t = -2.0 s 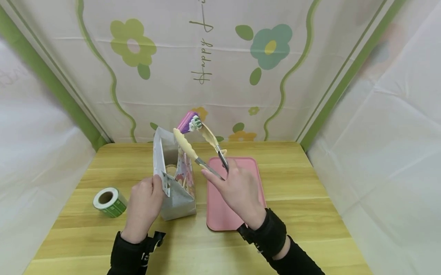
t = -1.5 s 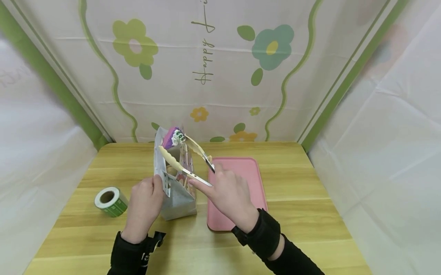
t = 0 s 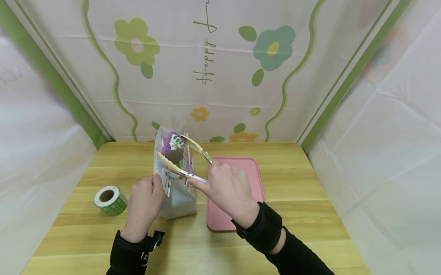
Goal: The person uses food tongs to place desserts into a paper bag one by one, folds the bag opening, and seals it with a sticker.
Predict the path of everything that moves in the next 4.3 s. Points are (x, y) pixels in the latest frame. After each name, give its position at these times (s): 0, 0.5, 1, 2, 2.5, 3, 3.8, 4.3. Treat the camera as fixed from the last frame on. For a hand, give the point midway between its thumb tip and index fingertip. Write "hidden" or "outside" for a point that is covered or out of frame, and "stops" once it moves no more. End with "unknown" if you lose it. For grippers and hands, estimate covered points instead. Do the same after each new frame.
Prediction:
purple cake slice: (173, 144) (178, 164) stops
metal tongs with cream tips: (194, 164) (195, 164) (212, 148) (243, 182) (246, 185) (247, 186) (250, 184) (255, 172)
cartoon-patterned paper bag: (176, 178) (176, 178) (176, 176) (176, 176) (177, 175) (178, 174) (181, 175) (185, 178)
left hand: (154, 185) (154, 185) (155, 184) (156, 183) (156, 184) (156, 183) (161, 184) (175, 190)
right hand: (202, 184) (202, 184) (214, 164) (244, 190) (248, 196) (250, 200) (246, 201) (201, 188)

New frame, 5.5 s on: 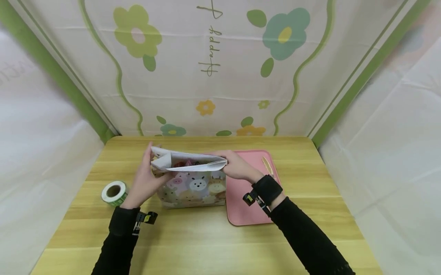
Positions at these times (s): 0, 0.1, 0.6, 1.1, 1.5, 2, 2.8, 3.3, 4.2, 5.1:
left hand: (160, 158) (163, 157) (169, 170) (169, 176) (175, 180) (187, 171) (188, 176) (170, 178) (189, 174) (189, 173)
right hand: (210, 162) (211, 161) (205, 165) (208, 173) (207, 170) (206, 170) (194, 176) (213, 171) (213, 172) (194, 175)

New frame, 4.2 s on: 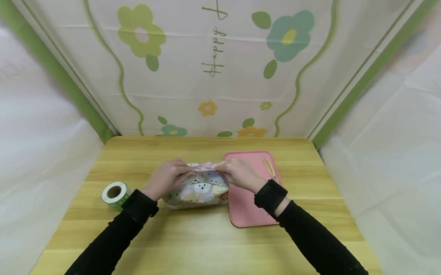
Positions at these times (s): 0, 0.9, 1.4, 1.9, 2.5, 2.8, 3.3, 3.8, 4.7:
left hand: (192, 175) (192, 174) (170, 177) (193, 174) (175, 177) (182, 176) (195, 175) (175, 175) (121, 193)
right hand: (216, 173) (197, 176) (220, 173) (198, 174) (218, 174) (212, 174) (199, 174) (215, 171) (214, 168)

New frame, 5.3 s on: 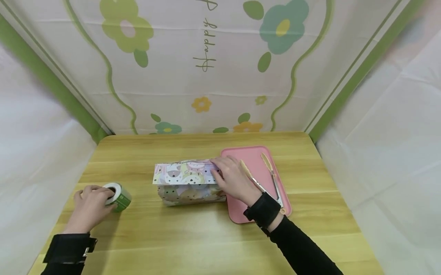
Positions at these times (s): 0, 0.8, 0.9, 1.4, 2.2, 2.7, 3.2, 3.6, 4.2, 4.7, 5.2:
cartoon-patterned paper bag: (191, 183) (192, 182) (192, 183) (190, 184) (189, 187) (192, 192) stops
roll of green stickers: (116, 197) (111, 180) (110, 176) (122, 167) (158, 161) (180, 160) (187, 161) (183, 161) (152, 160) (112, 166) (119, 183)
green sticker: hidden hidden hidden hidden hidden hidden (200, 164) (203, 164) (221, 159) (228, 162) (217, 166)
left hand: (113, 204) (108, 188) (107, 185) (121, 178) (160, 173) (182, 172) (191, 171) (187, 171) (154, 172) (112, 173) (119, 186)
right hand: (210, 166) (218, 158) (218, 159) (214, 162) (199, 166) (195, 168) (198, 168) (206, 165) (232, 153) (235, 166) (228, 162)

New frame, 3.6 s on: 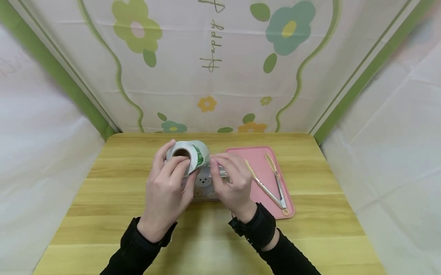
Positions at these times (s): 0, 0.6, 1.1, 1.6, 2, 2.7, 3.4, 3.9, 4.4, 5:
cartoon-patterned paper bag: (203, 183) (203, 183) (203, 183) (203, 183) (203, 183) (203, 183) (203, 183) (203, 183) (188, 181) (190, 184)
roll of green stickers: (188, 156) (159, 155) (120, 160) (126, 178) (127, 182) stops
green sticker: (207, 160) (225, 156) (232, 160) (221, 163) (226, 170) (213, 172) (208, 170) (205, 172) (205, 182) (205, 183)
left hand: (192, 167) (160, 166) (120, 168) (125, 181) (127, 186) (158, 159) (204, 183) (203, 185) (202, 193) (203, 191)
right hand: (210, 161) (236, 150) (239, 164) (232, 159) (230, 158) (216, 165) (207, 158) (203, 161) (203, 169) (203, 168)

